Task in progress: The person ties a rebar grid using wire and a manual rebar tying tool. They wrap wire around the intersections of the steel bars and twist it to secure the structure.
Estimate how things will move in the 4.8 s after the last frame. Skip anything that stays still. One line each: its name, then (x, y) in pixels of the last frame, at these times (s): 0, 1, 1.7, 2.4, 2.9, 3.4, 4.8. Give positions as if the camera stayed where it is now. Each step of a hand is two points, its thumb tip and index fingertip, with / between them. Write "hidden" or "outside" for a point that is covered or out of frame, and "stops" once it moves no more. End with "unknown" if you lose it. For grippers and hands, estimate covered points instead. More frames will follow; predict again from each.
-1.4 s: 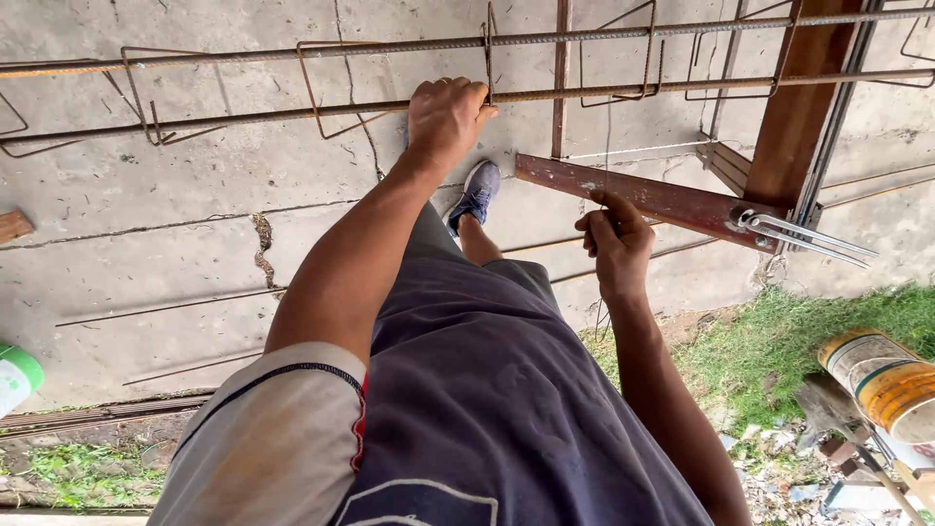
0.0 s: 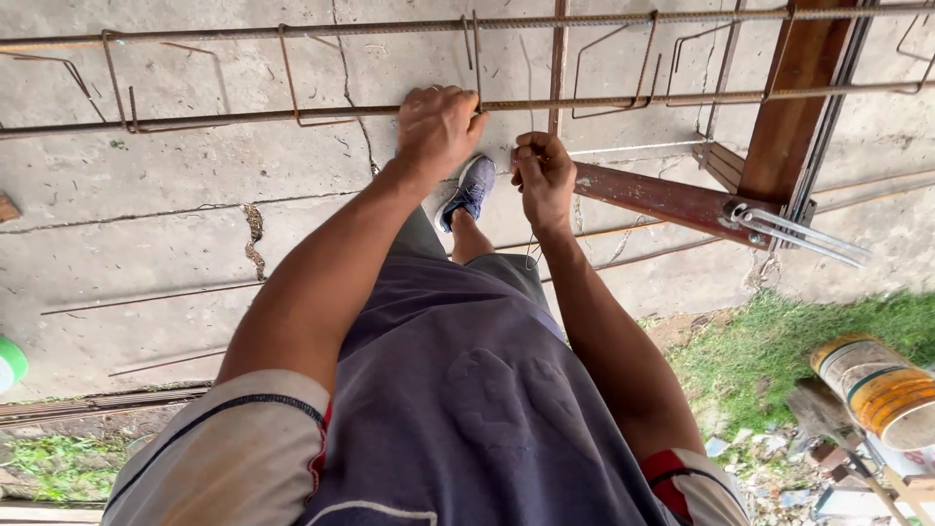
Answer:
thin steel tie wire: (532, 143) (549, 108) (542, 99) hidden hidden (545, 90) hidden
left hand: (484, 111)/(465, 114) (467, 116)/(444, 112) (471, 111)/(465, 106) (468, 104)/(445, 106) (472, 110)/(445, 120) (471, 113)/(458, 109) (449, 107)/(436, 113)
right hand: (525, 147)/(519, 144) (536, 98)/(524, 81) (531, 90)/(518, 94) (514, 111)/(512, 98) (514, 97)/(506, 93) (530, 92)/(516, 92) (523, 225)/(509, 220)

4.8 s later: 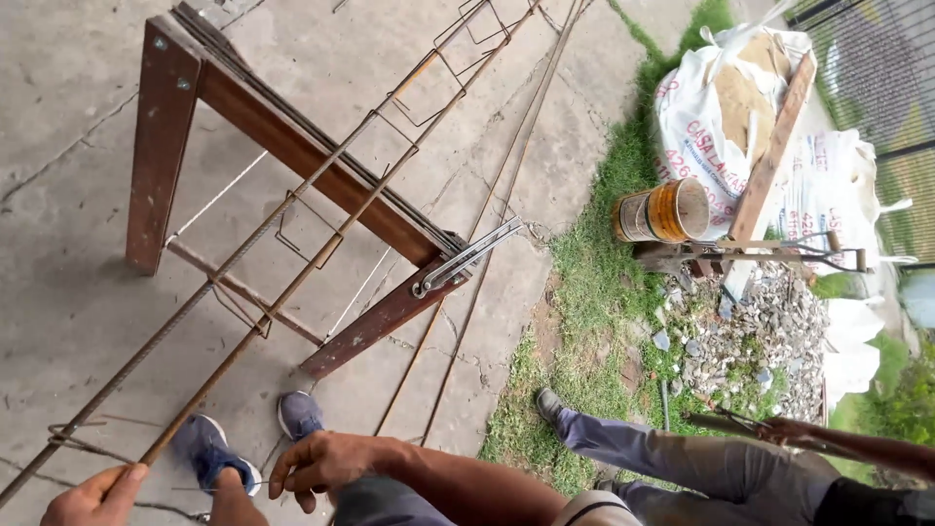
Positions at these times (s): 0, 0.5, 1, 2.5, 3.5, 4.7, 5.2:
thin steel tie wire: hidden hidden (161, 427) (138, 458) (155, 452) stops
left hand: (142, 472)/(142, 483) (145, 456)/(138, 478) (138, 467)/(142, 480) (154, 477)/(126, 470) (158, 482)/(144, 486) (116, 460)/(104, 452) (127, 462)/(128, 456)
right hand: (284, 486)/(270, 497) (250, 425)/(238, 420) (171, 440)/(161, 434) (179, 452)/(171, 448) (183, 452)/(177, 446) (181, 451)/(176, 446) (174, 455)/(169, 449)

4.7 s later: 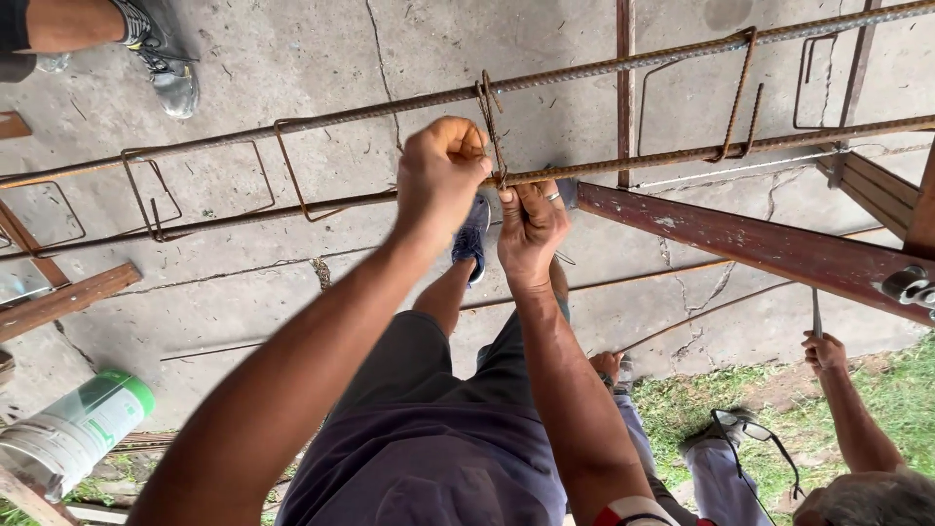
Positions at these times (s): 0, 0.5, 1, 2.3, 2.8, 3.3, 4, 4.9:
thin steel tie wire: (498, 172) (503, 181) (500, 175) hidden (513, 224) (515, 220) (513, 226) (515, 212)
long-handled steel pincers: (920, 289) (920, 289) (920, 289) (920, 289) outside (557, 399) (446, 481) (445, 448)
left hand: (487, 162)/(489, 146) (497, 176)/(500, 170) (522, 197)/(513, 174) (495, 185)/(485, 197) (519, 205)/(506, 216) (530, 204)/(518, 210) (526, 204)/(526, 204) (535, 191)/(517, 197)
right hand: (511, 194)/(510, 185) (508, 195)/(507, 184) (506, 191)/(508, 181) (632, 277)/(649, 260) outside (615, 381)/(593, 375) (557, 425)/(549, 369) (519, 397)/(512, 378)

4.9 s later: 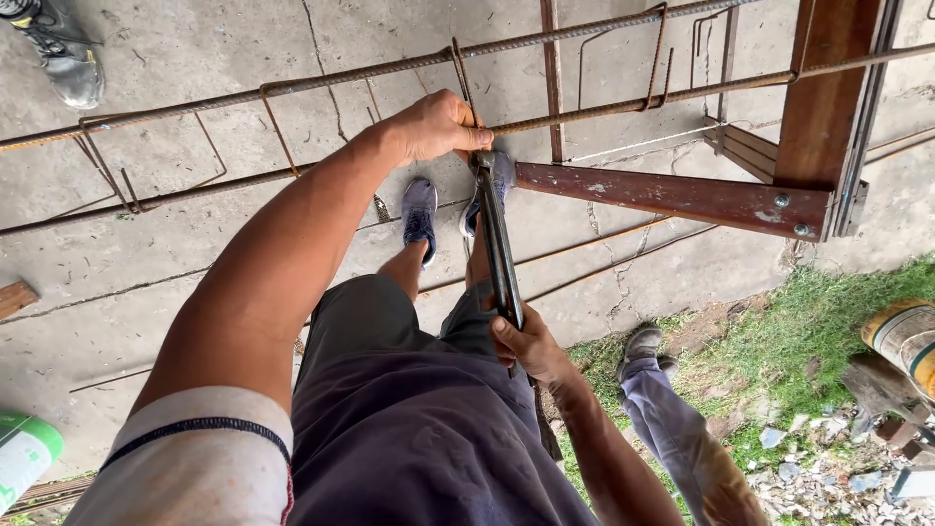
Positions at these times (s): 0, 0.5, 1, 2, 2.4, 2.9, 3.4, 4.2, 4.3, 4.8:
thin steel tie wire: (476, 158) (475, 146) (475, 149) (479, 146) (478, 142) (481, 141) (485, 139) (480, 141) (479, 141) (493, 151)
long-handled steel pincers: (497, 248) (496, 228) (479, 248) (485, 250) (505, 213) (490, 245) (507, 216) (511, 220) (527, 215) (590, 265)
left hand: (493, 136)/(477, 144) (494, 120)/(480, 145) (493, 122)/(484, 151) (488, 122)/(486, 145) (488, 121)/(483, 144) (493, 121)/(490, 148) (490, 117)/(483, 145) (487, 118)/(480, 143) (484, 115)/(477, 138) (537, 302)/(544, 246)
right hand: (494, 322)/(484, 311) (483, 322)/(503, 315) (518, 339)/(479, 324) (518, 339)/(489, 313) (540, 293)/(539, 282) (530, 348)/(492, 301) (530, 302)/(532, 290) (533, 295)/(535, 294) (576, 274)/(571, 269) (553, 360)/(562, 350)

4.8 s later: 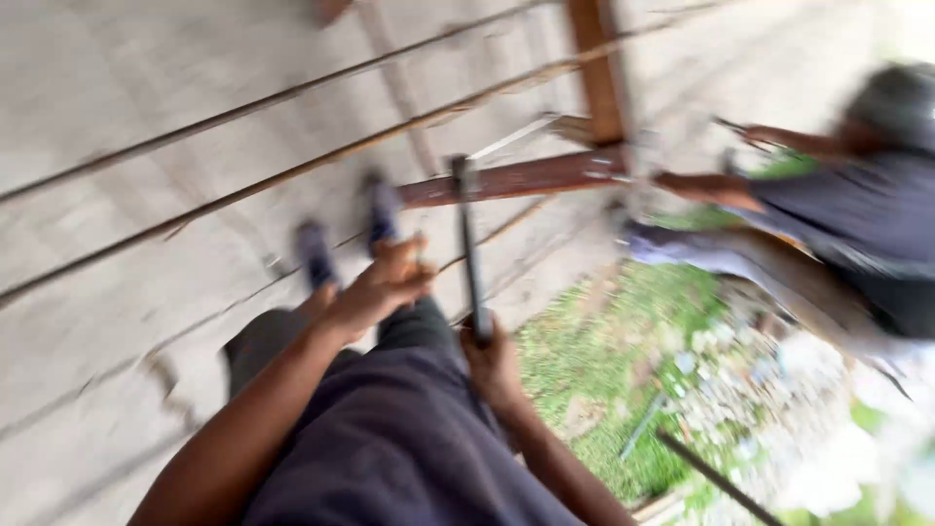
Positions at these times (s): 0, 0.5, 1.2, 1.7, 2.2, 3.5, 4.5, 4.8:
thin steel tie wire: (349, 165) (361, 166) (223, 324) (261, 415) (252, 366) outside (127, 345) (89, 331)
long-handled steel pincers: (469, 245) (515, 214) (752, 149) (678, 105) (633, 129) (434, 346) (434, 346) hidden
left hand: (428, 282)/(421, 236) (375, 166)/(392, 171) (221, 329)/(240, 328) (256, 421)/(274, 436) (264, 381)/(268, 377) outside outside (43, 302)/outside
right hand: (464, 333)/(470, 323) (488, 297)/(493, 278) (730, 175)/(718, 149) (655, 117)/(668, 106) (610, 116)/(652, 81) outside (107, 363)/(112, 346) (80, 352)/(82, 351)

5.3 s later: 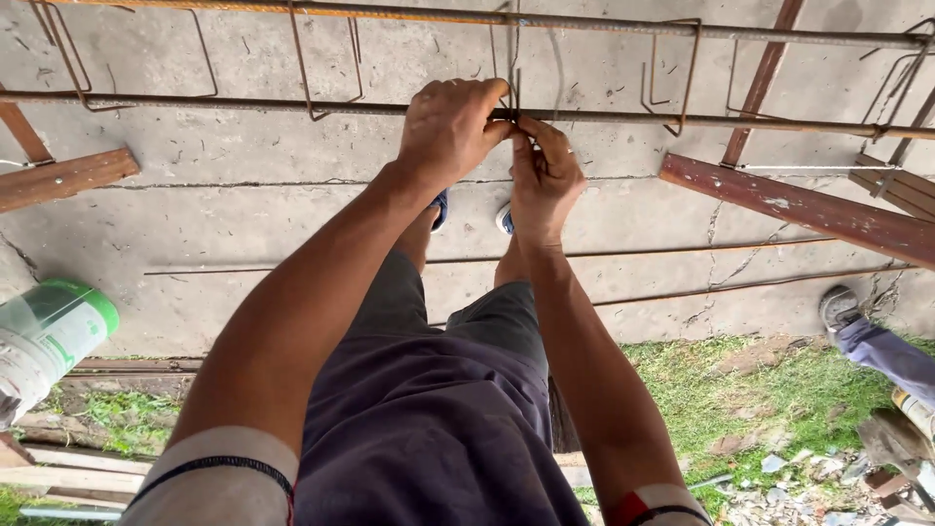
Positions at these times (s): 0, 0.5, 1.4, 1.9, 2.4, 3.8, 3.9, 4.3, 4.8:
thin steel tie wire: (549, 126) (543, 127) (602, 192) (572, 160) (537, 125) (521, 111) (524, 110) stops
left hand: (509, 126)/(492, 105) (505, 134)/(485, 132) (519, 145)/(484, 130) (514, 146)/(489, 106) (514, 138)/(516, 67) (512, 128)/(529, 88) (510, 124)/(527, 92) (512, 131)/(524, 97) (517, 127)/(524, 101)
right hand: (520, 134)/(521, 120) (515, 141)/(516, 128) (575, 196)/(563, 202) (555, 173)/(536, 165) (537, 142)/(519, 152) (508, 134)/(505, 146) (501, 143)/(503, 127) (509, 136)/(517, 121) (506, 151)/(507, 143)

